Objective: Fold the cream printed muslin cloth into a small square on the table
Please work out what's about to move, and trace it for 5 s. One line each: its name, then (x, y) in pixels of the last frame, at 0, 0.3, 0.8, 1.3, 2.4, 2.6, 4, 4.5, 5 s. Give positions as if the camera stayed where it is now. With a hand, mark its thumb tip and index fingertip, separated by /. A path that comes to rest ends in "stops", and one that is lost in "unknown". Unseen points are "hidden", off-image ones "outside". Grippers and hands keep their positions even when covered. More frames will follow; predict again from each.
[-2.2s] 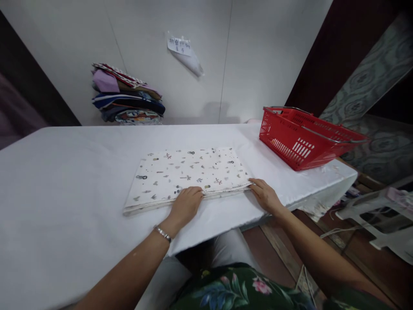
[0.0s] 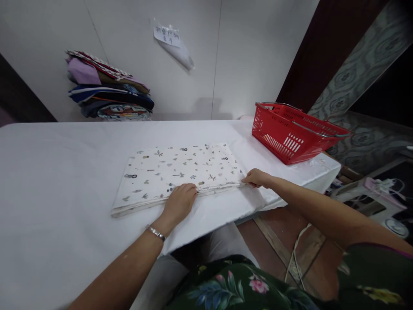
right hand: (241, 182)/(249, 183) (240, 174)/(247, 175) (242, 181)/(249, 182) (242, 182)/(248, 182) (241, 179)/(248, 180) (241, 182)/(249, 182) (241, 183)/(247, 182) (241, 178)/(246, 177) (240, 177)/(244, 174)

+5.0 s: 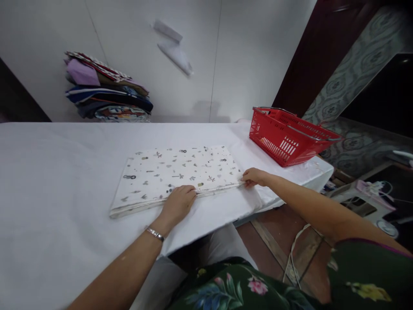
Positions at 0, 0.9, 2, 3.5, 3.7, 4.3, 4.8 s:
cream printed muslin cloth: (179, 173) (182, 173) (198, 174) (193, 175) stops
left hand: (195, 195)/(196, 197) (193, 197)/(196, 197) (162, 204)/(162, 203) (124, 208)/(114, 214) (125, 210)/(118, 214) (123, 211)/(112, 204) (163, 203)/(166, 204)
right hand: (239, 178)/(243, 175) (240, 179)/(243, 180) (244, 183)/(245, 178) (243, 183)/(245, 179) (243, 183)/(244, 178) (243, 183)/(244, 176) (210, 191)/(207, 192)

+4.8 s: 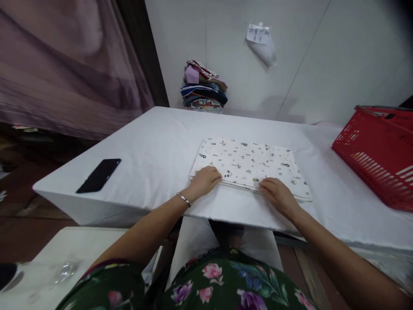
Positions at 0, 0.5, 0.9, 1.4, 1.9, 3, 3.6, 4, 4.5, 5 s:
left hand: (221, 179)/(222, 180) (223, 180)/(222, 180) (223, 178)/(223, 181) (224, 179)/(225, 181) (229, 181)/(229, 183) (225, 184)/(228, 187) (221, 182)/(223, 182) (219, 181)/(222, 182) (221, 183)/(223, 185) (218, 181)/(219, 182)
right hand: (263, 187)/(258, 186) (247, 186)/(243, 185) (246, 186)/(242, 185) (246, 183)/(244, 185) (246, 183)/(243, 184) (239, 186)/(235, 184) (239, 184)/(235, 184) stops

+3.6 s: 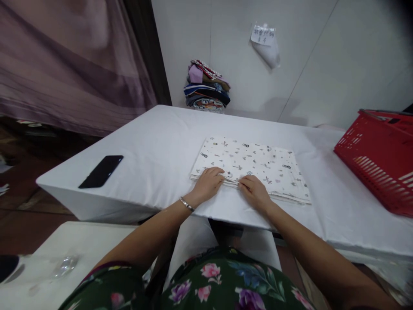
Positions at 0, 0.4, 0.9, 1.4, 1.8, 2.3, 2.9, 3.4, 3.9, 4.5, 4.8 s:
left hand: (223, 181)/(224, 182) (220, 180)/(223, 181) (222, 182)/(224, 184) (219, 181)/(220, 182) (224, 181)/(226, 182) (216, 179)/(217, 181) (213, 182)/(214, 185) (212, 180)/(216, 180) (198, 178)/(205, 176) (210, 172)/(210, 164) (212, 167)/(210, 160)
right hand: (240, 184)/(236, 185) (240, 184)/(237, 185) (241, 182)/(239, 185) (241, 182)/(239, 185) (241, 182)/(239, 185) (241, 182)/(239, 185) (236, 189)/(233, 182) (231, 184)/(227, 182) (229, 186)/(225, 185) (256, 187)/(250, 185) (288, 184)/(280, 184)

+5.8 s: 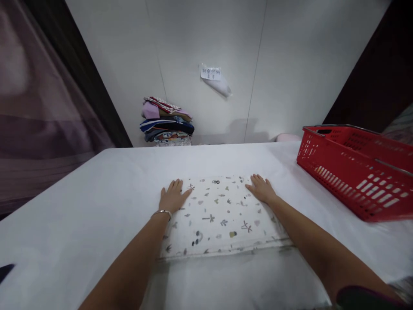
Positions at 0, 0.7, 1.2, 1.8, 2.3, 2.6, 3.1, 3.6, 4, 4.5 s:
cream printed muslin cloth: (220, 212) (221, 212) (219, 212) (217, 207) (218, 205) (218, 205) (222, 205) (222, 207) (216, 207) (215, 203)
left hand: (190, 190)/(184, 182) (178, 179)/(172, 181) (179, 176)/(175, 177) (179, 176)/(171, 172) (180, 198)/(176, 189) (178, 219)/(177, 205) (162, 229)/(155, 222) (162, 229)/(151, 238) (158, 231)/(155, 231) (155, 224)/(153, 224)
right hand: (247, 185)/(250, 178) (257, 175)/(263, 174) (255, 173)/(258, 174) (251, 171)/(255, 165) (247, 191)/(248, 182) (252, 211)/(250, 198) (249, 221)/(245, 208) (225, 236)/(223, 217) (210, 233)/(209, 215) (279, 203)/(279, 199)

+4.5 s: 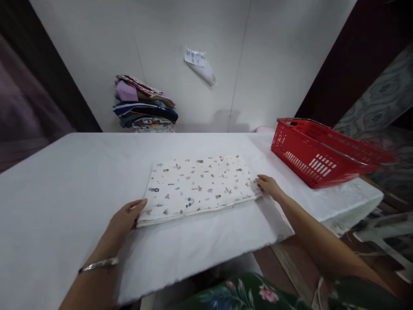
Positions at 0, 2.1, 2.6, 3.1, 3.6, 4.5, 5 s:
left hand: (148, 200)/(144, 204) (152, 208)/(144, 203) (152, 208)/(144, 203) unknown
right hand: (255, 180)/(255, 178) (259, 192)/(263, 194) (256, 194)/(263, 197) (258, 196)/(261, 197) (260, 194)/(261, 192) (234, 193)/(234, 184) (232, 178)/(234, 172)

